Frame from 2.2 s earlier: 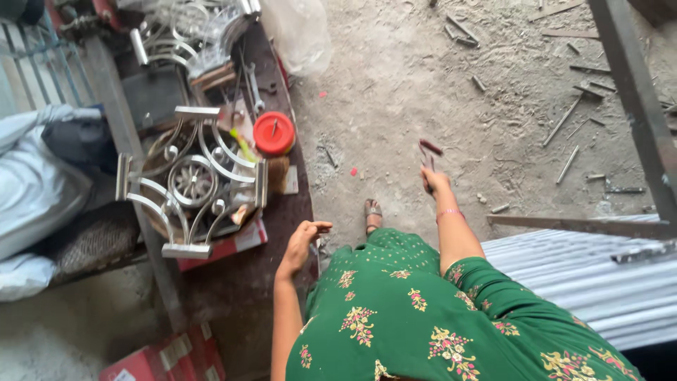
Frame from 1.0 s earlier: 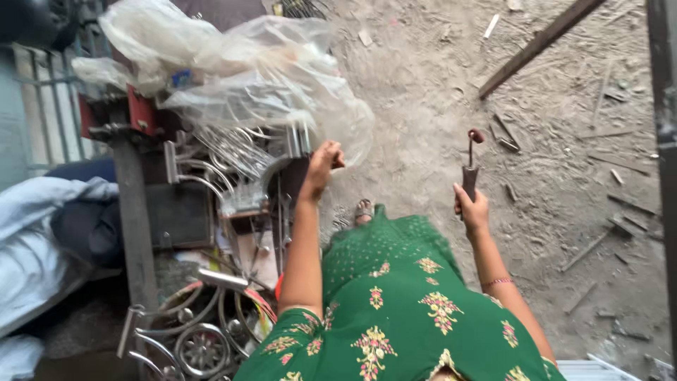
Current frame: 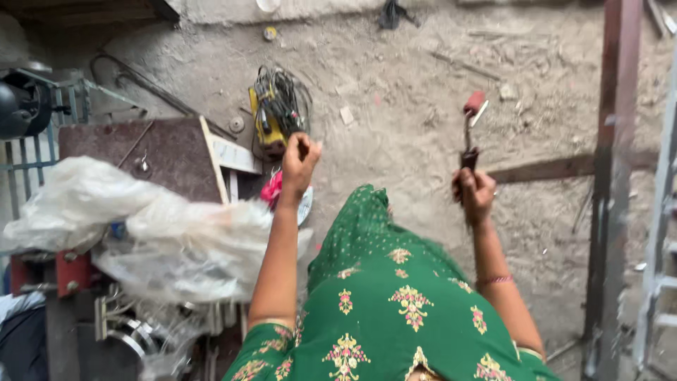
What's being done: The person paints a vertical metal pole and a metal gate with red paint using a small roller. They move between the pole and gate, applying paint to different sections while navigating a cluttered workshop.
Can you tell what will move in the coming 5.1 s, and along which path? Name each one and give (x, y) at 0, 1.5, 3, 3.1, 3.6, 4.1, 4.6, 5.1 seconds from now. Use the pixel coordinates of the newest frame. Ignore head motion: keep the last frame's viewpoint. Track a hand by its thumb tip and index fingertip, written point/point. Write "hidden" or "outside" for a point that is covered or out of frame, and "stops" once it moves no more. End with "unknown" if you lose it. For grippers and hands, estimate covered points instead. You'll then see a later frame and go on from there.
small red paint roller: (470, 148) outside outside outside outside outside outside outside
left hand: (321, 145)/(311, 143) outside outside outside outside outside outside outside
right hand: (465, 167)/(455, 177) outside outside outside outside outside outside outside

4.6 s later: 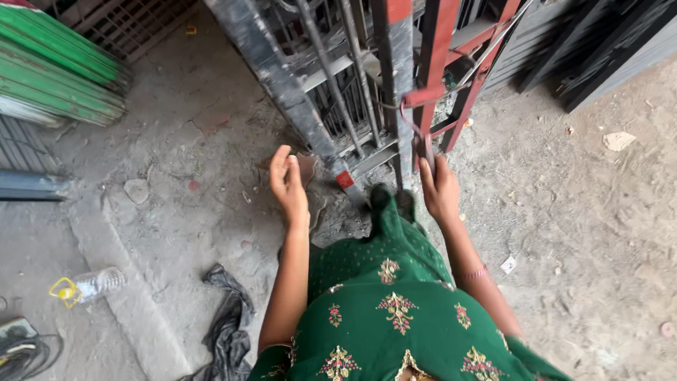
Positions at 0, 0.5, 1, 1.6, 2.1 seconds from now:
small red paint roller: (419, 130) (412, 65) (407, 77) (413, 92) (415, 92)
left hand: (291, 161)/(284, 149) (288, 117)/(270, 113) (347, 72)/(331, 45) (342, 3)/outside outside
right hand: (421, 162)/(428, 165) (416, 96)/(428, 83) (408, 107)/(421, 101) (412, 113)/(426, 109) (414, 113)/(432, 105)

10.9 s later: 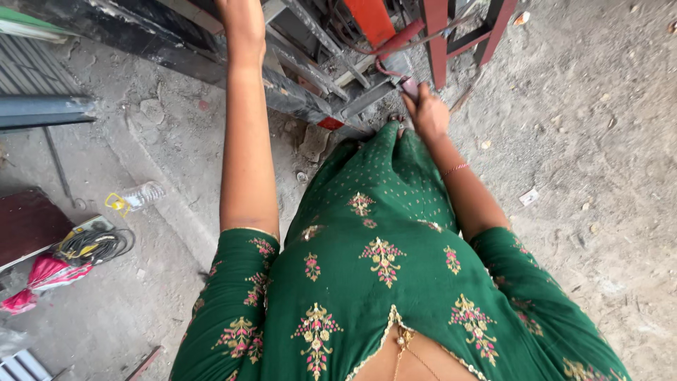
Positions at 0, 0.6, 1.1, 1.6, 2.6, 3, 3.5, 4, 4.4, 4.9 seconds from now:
right hand: (391, 84)/(416, 82) (399, 96)/(425, 94) (394, 92)/(416, 88) (391, 95)/(413, 91) (383, 96)/(406, 97) (392, 88)/(416, 96) (397, 84)/(424, 93) (396, 82)/(427, 89) (390, 85)/(420, 93) (391, 94)/(422, 102)

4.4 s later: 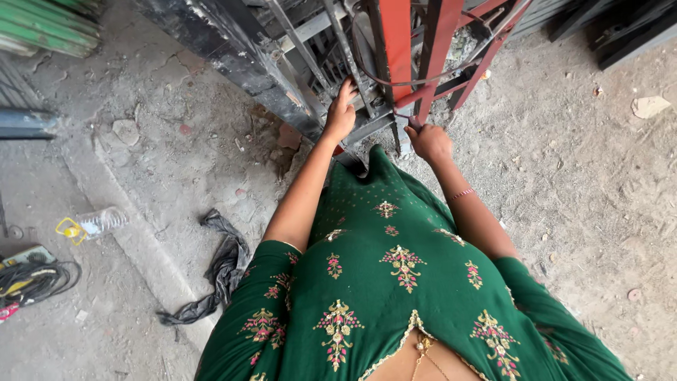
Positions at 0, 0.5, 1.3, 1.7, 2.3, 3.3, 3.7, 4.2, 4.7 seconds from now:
small red paint roller: (408, 115) (411, 116) (404, 123) (402, 123) (395, 123) (411, 91) (415, 86) (417, 26) outside
left hand: (355, 94)/(357, 48) (360, 95)/(360, 50) (359, 98)/(359, 53) (357, 96)/(357, 50) (353, 99)/(354, 52) (352, 101)/(355, 56) (350, 99)/(353, 57) (355, 76)/(340, 46) (340, 25)/outside
right hand: (397, 120)/(420, 130) (396, 128)/(420, 138) (390, 133)/(411, 143) (389, 133)/(412, 143) (383, 129)/(404, 133) (419, 108)/(431, 106) (423, 97)/(430, 98) (421, 71)/(438, 50) (397, 17)/outside

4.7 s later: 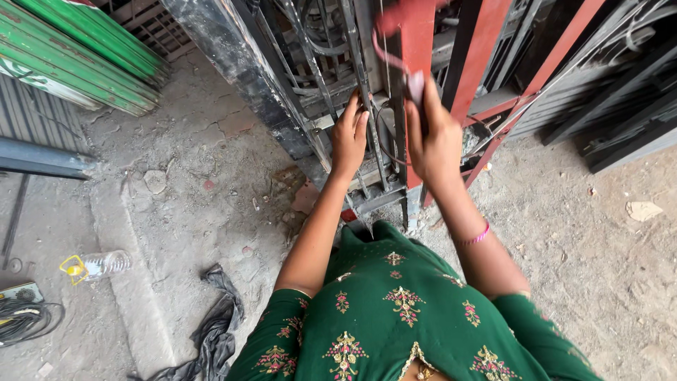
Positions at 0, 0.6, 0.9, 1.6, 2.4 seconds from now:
small red paint roller: (407, 70) (428, 55) outside hidden hidden
right hand: (412, 110)/(430, 80) (432, 94)/(451, 62) outside outside unknown

